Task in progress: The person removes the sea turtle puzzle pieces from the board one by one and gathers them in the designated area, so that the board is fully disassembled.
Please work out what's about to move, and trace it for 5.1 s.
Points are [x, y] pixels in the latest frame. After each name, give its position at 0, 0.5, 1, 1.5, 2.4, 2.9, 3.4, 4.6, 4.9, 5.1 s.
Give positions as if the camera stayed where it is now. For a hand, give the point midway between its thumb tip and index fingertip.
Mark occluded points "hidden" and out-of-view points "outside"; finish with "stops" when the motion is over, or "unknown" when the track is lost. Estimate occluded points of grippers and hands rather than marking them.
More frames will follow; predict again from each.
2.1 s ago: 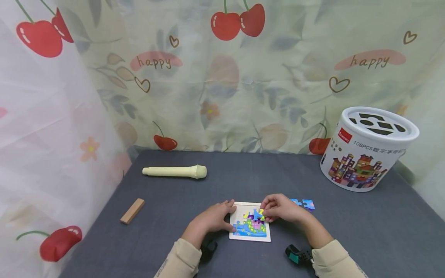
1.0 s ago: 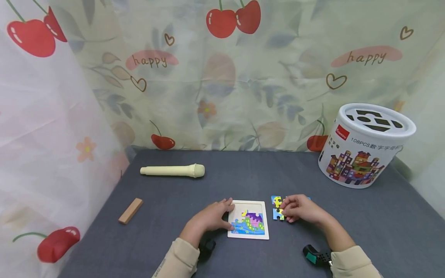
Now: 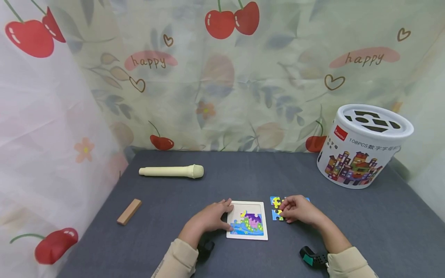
yellow and green puzzle piece: [245, 217] [245, 217] [245, 217] [245, 217] [245, 217] [245, 217] [245, 217] [245, 216] [252, 217] [261, 217]
right hand: [277, 210] [277, 209] [277, 210] [276, 211] [273, 209] [252, 209] [243, 212] [244, 209] [251, 208] [258, 208]

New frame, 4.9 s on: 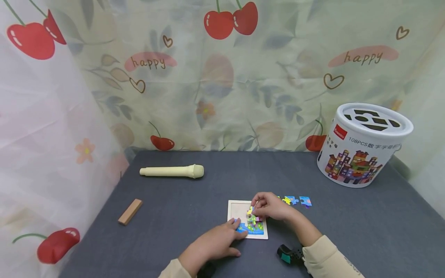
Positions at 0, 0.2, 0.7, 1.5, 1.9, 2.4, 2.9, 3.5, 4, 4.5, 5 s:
yellow and green puzzle piece: [252, 216] [261, 216] [278, 214] [294, 213] stops
right hand: [251, 207] [258, 207] [275, 204] [290, 204] [290, 206] stops

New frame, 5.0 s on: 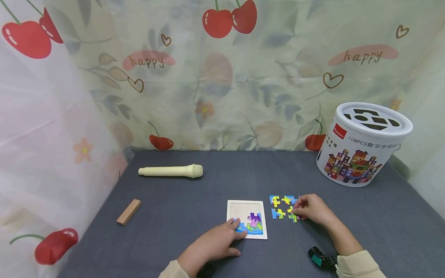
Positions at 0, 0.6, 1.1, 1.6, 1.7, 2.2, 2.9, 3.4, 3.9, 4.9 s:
purple puzzle piece: [254, 218] [254, 218] [254, 218] [254, 218] [254, 218] [254, 217] [255, 217] [257, 214] [271, 216] [305, 214]
right hand: [290, 208] [290, 206] [274, 204] [254, 210] [253, 212] [252, 214] [254, 210] [256, 209] [269, 209] [302, 206]

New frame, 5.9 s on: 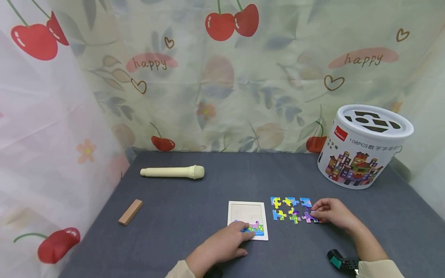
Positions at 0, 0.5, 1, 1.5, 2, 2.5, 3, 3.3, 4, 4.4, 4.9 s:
left hand: [251, 239] [251, 239] [251, 240] [250, 240] [244, 231] [236, 224] stops
right hand: [307, 210] [307, 210] [307, 211] [308, 210] [287, 201] [247, 206] [233, 217] [235, 220] [236, 222] [237, 221] [240, 218]

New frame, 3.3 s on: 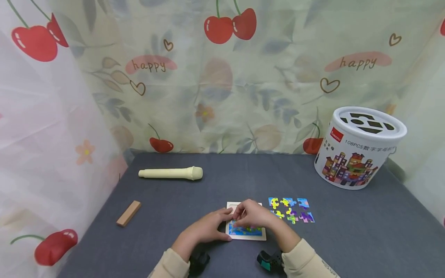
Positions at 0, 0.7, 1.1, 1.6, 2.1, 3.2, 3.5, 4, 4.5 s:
blue puzzle corner piece: [235, 229] [235, 229] [234, 229] [240, 228] [261, 227] [280, 232] stops
right hand: [234, 221] [235, 223] [235, 222] [239, 218] [259, 217] [275, 222] [276, 222] [276, 221] [278, 224]

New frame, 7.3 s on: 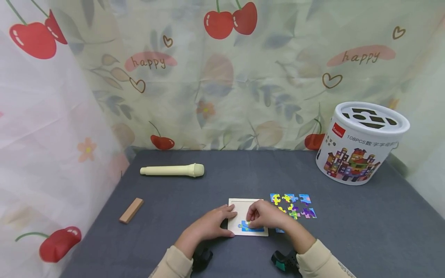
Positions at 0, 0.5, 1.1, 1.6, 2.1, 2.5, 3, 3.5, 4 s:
blue and green puzzle edge piece: [246, 226] [247, 226] [247, 225] [247, 225] [256, 226] [268, 225] [283, 223] [294, 225] [296, 226]
right hand: [248, 221] [248, 223] [247, 222] [247, 221] [255, 219] [268, 218] [282, 217] [293, 218] [295, 219]

